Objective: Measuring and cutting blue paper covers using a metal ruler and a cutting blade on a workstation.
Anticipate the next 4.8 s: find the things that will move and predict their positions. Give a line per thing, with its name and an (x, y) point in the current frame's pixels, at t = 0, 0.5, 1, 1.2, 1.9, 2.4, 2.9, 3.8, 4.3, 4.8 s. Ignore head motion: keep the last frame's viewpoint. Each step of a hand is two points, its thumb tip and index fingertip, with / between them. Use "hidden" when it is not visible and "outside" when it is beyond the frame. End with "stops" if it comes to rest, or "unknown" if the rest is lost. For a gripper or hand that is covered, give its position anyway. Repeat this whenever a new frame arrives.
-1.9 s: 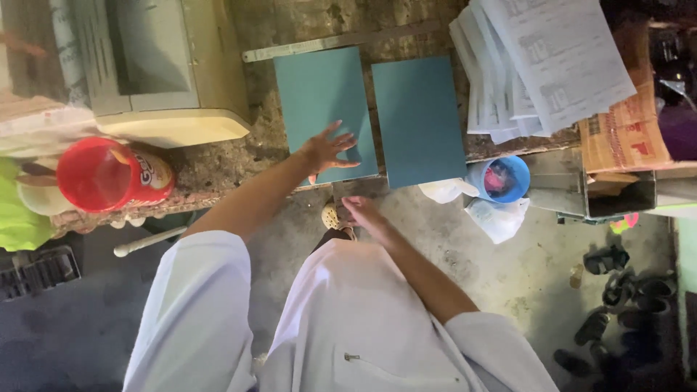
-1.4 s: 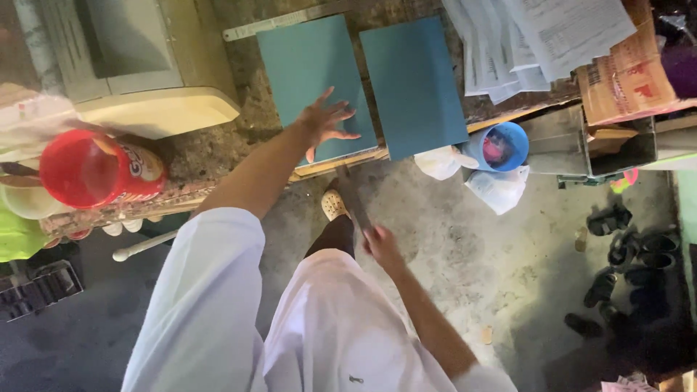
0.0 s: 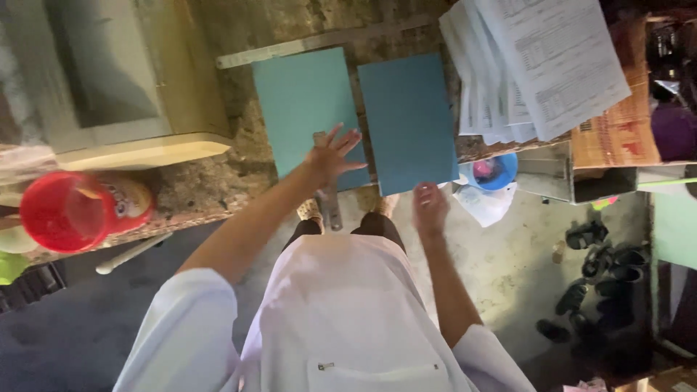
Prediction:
blue-covered paper booklet: (408, 123) (401, 123) (407, 123) (407, 125) (424, 113) (443, 121) (414, 171) (433, 101) (425, 79) (319, 106)
left hand: (324, 177)/(364, 166) (402, 182)/(373, 194) (400, 187)/(386, 185) (397, 190)/(386, 188) (420, 180)/(395, 170) (425, 131)/(398, 121) (400, 168)/(377, 158) (433, 112)/(408, 99) (407, 95)/(390, 97) (282, 116)/(268, 114)
right hand: (427, 186)/(420, 185) (447, 160)/(459, 167) (448, 162)/(450, 159) (440, 149)/(447, 146) (475, 134)/(483, 138) (487, 142)/(501, 141) (437, 166)/(448, 151) (461, 109)/(487, 90) (469, 92)/(475, 87) (348, 93)/(357, 89)

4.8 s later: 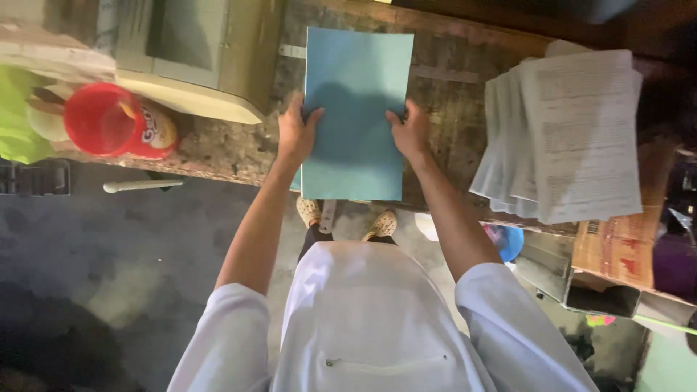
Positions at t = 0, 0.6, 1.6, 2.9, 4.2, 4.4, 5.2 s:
blue-covered paper booklet: (355, 115) (346, 122) (340, 127) stops
left hand: (319, 109)/(307, 103) (318, 112)/(304, 100) (319, 115)/(303, 103) (318, 113)/(305, 107) (315, 87)/(299, 76) (302, 89)/(288, 80) (294, 165)/(288, 156)
right hand: (384, 113)/(394, 112) (373, 122)/(388, 118) (347, 206)/(378, 166) (355, 197)/(373, 170) (388, 76)/(389, 85) (397, 91)/(401, 104) (385, 169)/(381, 163)

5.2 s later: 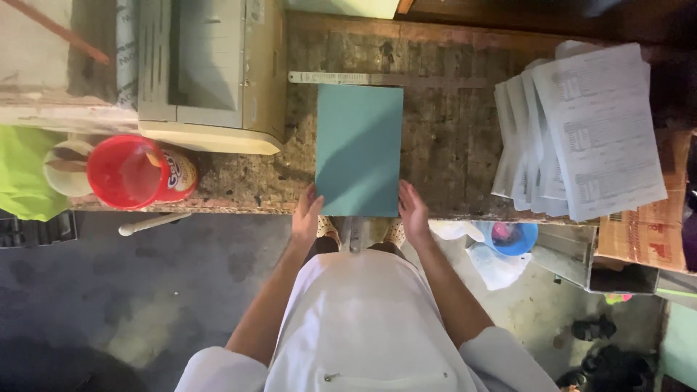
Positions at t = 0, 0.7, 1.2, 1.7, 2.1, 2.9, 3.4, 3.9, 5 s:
left hand: (323, 195)/(313, 186) (323, 224)/(324, 193) (320, 216)/(324, 195) (319, 216)/(322, 197) (323, 151)/(307, 142) (330, 103)/(317, 89) (342, 167)/(351, 114) (336, 170)/(359, 130) (335, 192)/(385, 207)
right hand: (410, 186)/(403, 179) (378, 219)/(402, 185) (386, 218)/(401, 187) (385, 216)/(401, 186) (400, 143)/(412, 135) (401, 88)/(404, 92) (370, 161)/(370, 110) (373, 167)/(370, 118) (388, 216)/(391, 150)

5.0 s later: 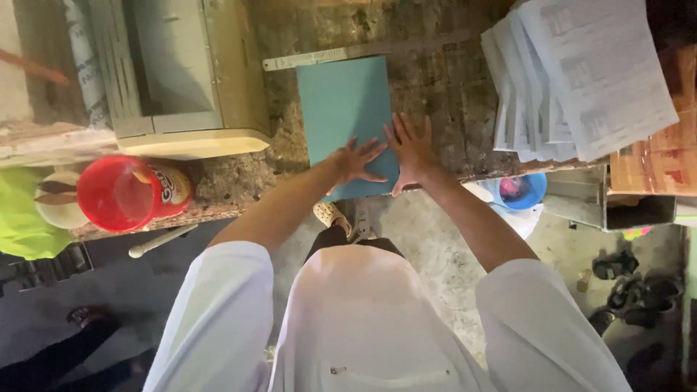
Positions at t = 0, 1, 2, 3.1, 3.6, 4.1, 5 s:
short metal ruler: (360, 208) (384, 247) (359, 198) (356, 192) stops
left hand: (333, 180)/(387, 187) (374, 200)/(399, 154) (320, 183)/(391, 176) (336, 161)/(356, 140) (329, 209)/(337, 188) (321, 208)/(334, 188) (309, 86)/(285, 85)
right hand: (391, 195)/(383, 127) (393, 274)/(389, 278) (359, 205)/(359, 214) (374, 194)/(370, 173) (388, 191)/(374, 179) (393, 191)/(379, 180) (392, 58)/(398, 54)

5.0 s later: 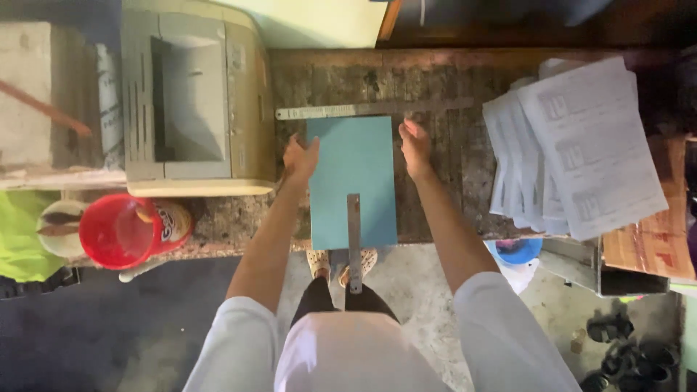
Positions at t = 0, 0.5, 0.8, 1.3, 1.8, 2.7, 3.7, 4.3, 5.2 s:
left hand: (319, 138)/(297, 134) (314, 128)/(298, 122) (345, 146)/(339, 122) (358, 156)/(343, 124) (366, 160)/(347, 128) (609, 228)/(610, 215) (634, 216)/(624, 207) (591, 228)/(644, 221) (604, 242)/(675, 223)
right hand: (400, 122)/(406, 118) (395, 111)/(399, 112) (354, 144)/(357, 123) (362, 160)/(369, 135) (446, 258)/(459, 239) (621, 241)/(642, 211) (619, 242)/(632, 212) (622, 241)/(634, 212) (632, 235)/(636, 211)

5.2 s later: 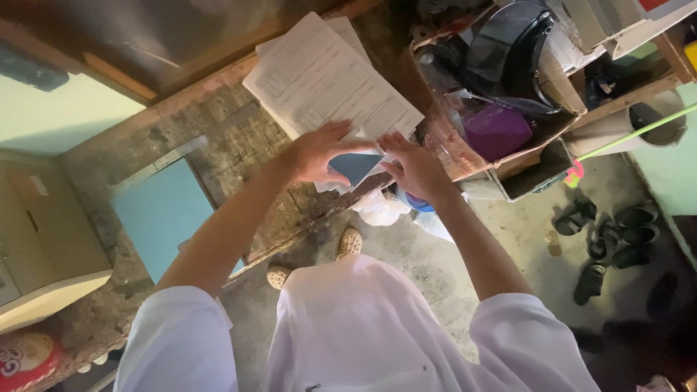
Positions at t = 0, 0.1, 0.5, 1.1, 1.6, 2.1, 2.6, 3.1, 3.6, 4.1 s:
blue-covered paper booklet with a printed white face: (333, 96) (333, 96) (333, 94) (331, 76) (251, 99) (214, 216) (254, 210) (220, 205) (166, 229) (160, 230)
left hand: (349, 185)/(379, 142) (348, 182)/(378, 141) (351, 166)/(377, 145) (332, 110)/(345, 98) (146, 101)/(159, 93) (168, 229)/(179, 231) (217, 222)/(211, 223) (183, 223)/(177, 226) (130, 273)/(121, 264) (140, 278)/(133, 279)
right hand: (381, 164)/(377, 141) (381, 164)/(377, 141) (383, 163)/(375, 143) (411, 118)/(420, 95) (288, 89)/(289, 72) (252, 205)/(252, 202) (266, 207)/(290, 216) (222, 190)/(248, 191) (178, 203)/(193, 193) (176, 206)/(184, 192)

